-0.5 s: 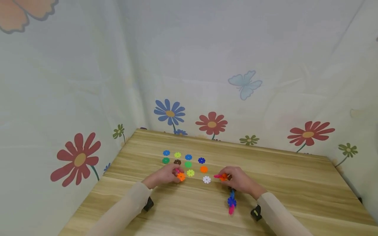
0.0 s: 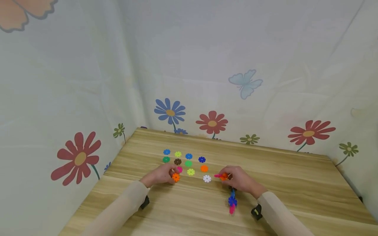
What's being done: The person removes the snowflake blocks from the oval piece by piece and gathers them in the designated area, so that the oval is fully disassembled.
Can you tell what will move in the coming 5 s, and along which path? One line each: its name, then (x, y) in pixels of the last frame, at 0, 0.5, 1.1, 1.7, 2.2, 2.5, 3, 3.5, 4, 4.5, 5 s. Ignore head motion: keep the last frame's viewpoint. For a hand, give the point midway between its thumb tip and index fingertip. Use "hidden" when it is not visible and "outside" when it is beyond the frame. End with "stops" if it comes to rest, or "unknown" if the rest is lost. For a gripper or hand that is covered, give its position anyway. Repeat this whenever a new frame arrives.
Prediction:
left hand: (174, 177) (172, 177) (173, 178) (188, 172) (200, 174) (205, 174) (208, 176) stops

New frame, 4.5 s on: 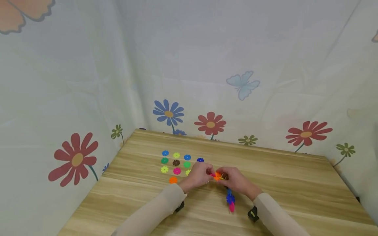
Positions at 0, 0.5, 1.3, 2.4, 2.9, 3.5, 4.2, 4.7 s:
pink snowflake block: (213, 174) (211, 175) (191, 175) (187, 180) (189, 182) hidden hidden hidden
left hand: (210, 175) (208, 176) (187, 173) (184, 179) (185, 180) (201, 177) (208, 176) (206, 174)

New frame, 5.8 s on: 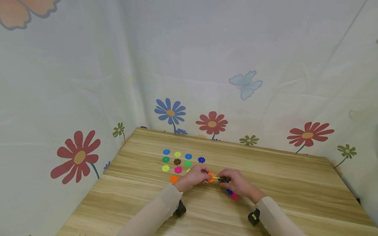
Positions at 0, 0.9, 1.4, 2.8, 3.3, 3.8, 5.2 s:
orange snowflake block: (211, 177) (210, 176) (208, 176) (210, 163) (213, 163) stops
left hand: (208, 175) (207, 175) (206, 174) (208, 162) (210, 162) (211, 163) (209, 169)

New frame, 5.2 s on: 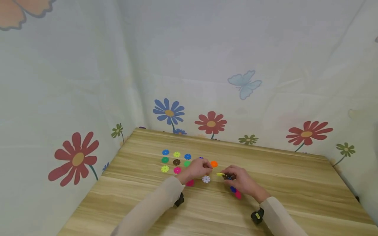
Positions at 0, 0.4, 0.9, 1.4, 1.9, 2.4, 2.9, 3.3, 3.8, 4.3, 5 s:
multicolored snowflake block chain: (233, 187) (231, 187) (228, 179) (227, 179) (226, 179) (227, 179) (229, 179) (232, 179) stops
left hand: (208, 169) (211, 175) (211, 176) (213, 176) (213, 176) (213, 175) (213, 175) (211, 173) stops

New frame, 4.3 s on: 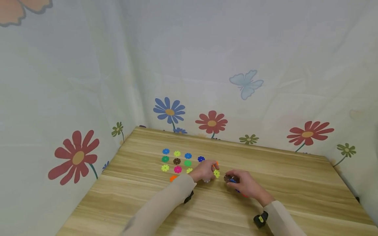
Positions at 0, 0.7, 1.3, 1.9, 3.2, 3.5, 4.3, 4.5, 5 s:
multicolored snowflake block chain: (233, 181) (234, 180) (234, 180) (231, 181) (227, 181) stops
brown snowflake block: (228, 178) (229, 178) (228, 177) (225, 179) (218, 177) (216, 179) stops
right hand: (222, 177) (222, 176) (222, 176) (220, 178) (217, 179) stops

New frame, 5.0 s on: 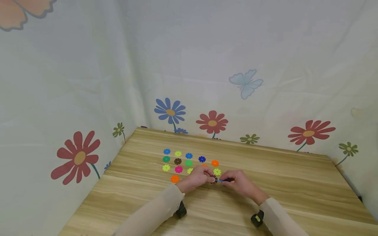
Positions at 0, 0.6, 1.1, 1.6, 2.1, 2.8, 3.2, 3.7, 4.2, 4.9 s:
brown snowflake block: (214, 179) (210, 177) (205, 176) (201, 182) (203, 188) stops
left hand: (210, 177) (207, 174) (202, 172) (198, 182) (200, 187) (202, 186) (201, 183) (204, 177) (210, 176) (210, 176)

